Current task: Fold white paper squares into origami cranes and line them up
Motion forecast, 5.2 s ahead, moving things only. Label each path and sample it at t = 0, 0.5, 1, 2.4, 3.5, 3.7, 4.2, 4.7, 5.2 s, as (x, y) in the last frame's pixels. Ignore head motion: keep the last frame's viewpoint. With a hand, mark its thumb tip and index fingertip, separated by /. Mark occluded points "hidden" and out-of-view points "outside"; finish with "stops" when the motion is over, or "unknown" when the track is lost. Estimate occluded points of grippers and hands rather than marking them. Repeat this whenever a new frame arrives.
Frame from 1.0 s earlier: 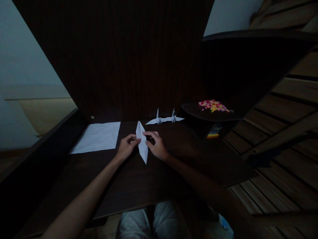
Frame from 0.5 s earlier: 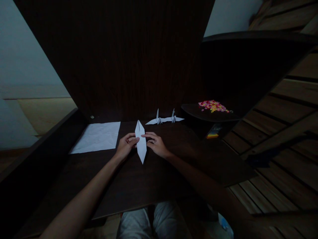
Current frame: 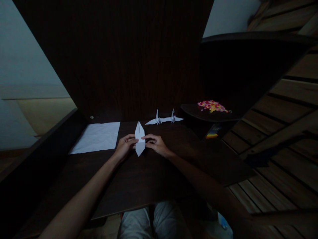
left hand: (139, 140)/(137, 138) (135, 139)/(138, 139) (143, 140)/(141, 140) (145, 143)/(141, 146) (145, 142)/(143, 144) (143, 142)/(143, 145) (144, 142)/(143, 147) (142, 139)/(141, 142) (142, 141)/(138, 134)
right hand: (143, 145)/(141, 139) (144, 139)/(144, 140) (144, 140)/(147, 139) (144, 141)/(147, 145) (144, 141)/(146, 146) (144, 140)/(145, 146) (144, 140)/(147, 145) (142, 143)/(145, 145) (143, 141)/(145, 143)

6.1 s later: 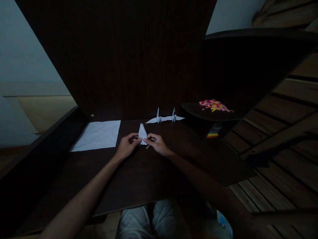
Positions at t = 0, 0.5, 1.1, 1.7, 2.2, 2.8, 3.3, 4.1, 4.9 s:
white origami paper crane: (143, 135) (142, 135) (144, 135) (144, 135) (143, 137) (143, 137) (143, 137) (142, 140) (143, 147)
left hand: (143, 140)/(141, 136) (143, 140)/(141, 136) (142, 139)/(141, 139) (142, 140)/(139, 134) (143, 142)/(140, 134) (143, 140)/(138, 134) (143, 140)/(141, 131) (143, 139)/(140, 142) (144, 142)/(141, 145)
right hand: (143, 140)/(145, 141) (144, 140)/(146, 141) (144, 140)/(147, 141) (145, 139)/(149, 133) (143, 142)/(147, 135) (143, 141)/(146, 132) (143, 142)/(145, 130) (142, 143)/(144, 141) (143, 140)/(145, 142)

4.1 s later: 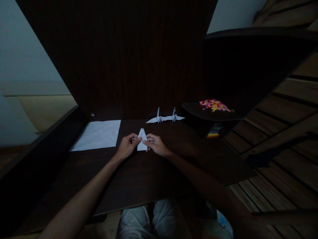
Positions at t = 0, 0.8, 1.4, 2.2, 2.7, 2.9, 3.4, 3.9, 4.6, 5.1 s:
white origami paper crane: (142, 140) (144, 147) (145, 143) (142, 140) (142, 140) (143, 140) (142, 136) (142, 135) (143, 139) (143, 140)
left hand: (143, 139)/(141, 141) (145, 142)/(141, 145) (146, 144)/(145, 139) (143, 140)/(142, 132) (143, 140)/(141, 133) (143, 140)/(142, 132) (144, 140)/(142, 139) (139, 139)/(141, 138) (143, 140)/(142, 137) (144, 141)/(143, 140)
right hand: (142, 142)/(144, 141) (143, 140)/(146, 142) (146, 136)/(147, 134) (143, 142)/(144, 129) (143, 142)/(143, 135) (143, 141)/(144, 140) (143, 141)/(144, 139) (148, 139)/(145, 140) (144, 140)/(144, 137) (143, 142)/(145, 130)

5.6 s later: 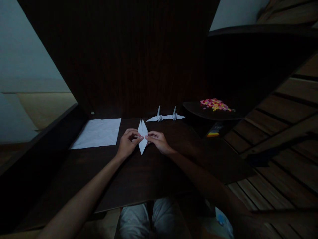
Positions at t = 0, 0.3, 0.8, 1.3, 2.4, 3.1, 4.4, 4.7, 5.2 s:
left hand: (143, 137)/(140, 137) (142, 136)/(138, 138) (143, 137)/(144, 138) (144, 137)/(144, 140) (142, 137)/(142, 129) (144, 140)/(144, 135) stops
right hand: (145, 138)/(146, 137) (146, 139)/(148, 140) (144, 140)/(147, 139) (144, 139)/(144, 138) (144, 139)/(143, 131) (144, 139)/(144, 138) (145, 138)/(146, 134) (146, 137)/(149, 133) (146, 136)/(149, 133)

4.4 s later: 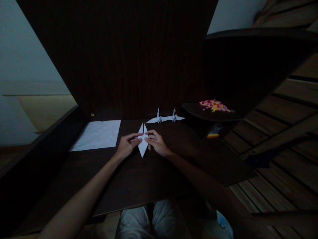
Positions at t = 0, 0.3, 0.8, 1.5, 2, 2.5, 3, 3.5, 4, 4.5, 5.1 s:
white origami paper crane: (143, 139) (143, 139) (143, 140) (141, 137) (143, 141) (143, 145) stops
left hand: (143, 140)/(143, 135) (143, 140)/(143, 135) (143, 140)/(143, 135) (141, 136)/(138, 129) (143, 139)/(142, 137) (142, 143)/(144, 141) (142, 143)/(143, 143) (142, 143)/(144, 143) (143, 143)/(143, 143) (145, 143)/(144, 146) (142, 140)/(143, 141)
right hand: (145, 139)/(146, 135) (145, 139)/(148, 134) (145, 138)/(149, 134) (146, 136)/(146, 138) (144, 140)/(146, 138) (144, 143)/(145, 142) stops

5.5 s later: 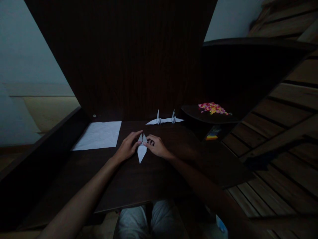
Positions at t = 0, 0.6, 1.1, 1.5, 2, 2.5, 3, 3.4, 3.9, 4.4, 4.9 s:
white origami paper crane: (142, 147) (142, 147) (141, 146) (141, 145) (142, 145) (142, 144) (141, 141) (141, 136) (144, 139) (140, 133) (147, 139)
left hand: (140, 142)/(143, 132) (142, 140)/(141, 140) (140, 139)/(138, 136) (136, 136)/(136, 133) (140, 140)/(141, 136) (141, 139)/(139, 135) (142, 141)/(140, 135) (141, 138)/(136, 129) (137, 138)/(138, 143) (138, 135)/(138, 135) (142, 141)/(145, 141)
right hand: (144, 144)/(144, 143) (144, 144)/(143, 144) (143, 144)/(143, 145) (143, 144)/(143, 145) (143, 143)/(144, 144) (144, 142)/(145, 143) (146, 141)/(146, 141) (145, 140)/(145, 140) (147, 139)/(148, 140) (151, 136)/(149, 136) (149, 136)/(149, 138)

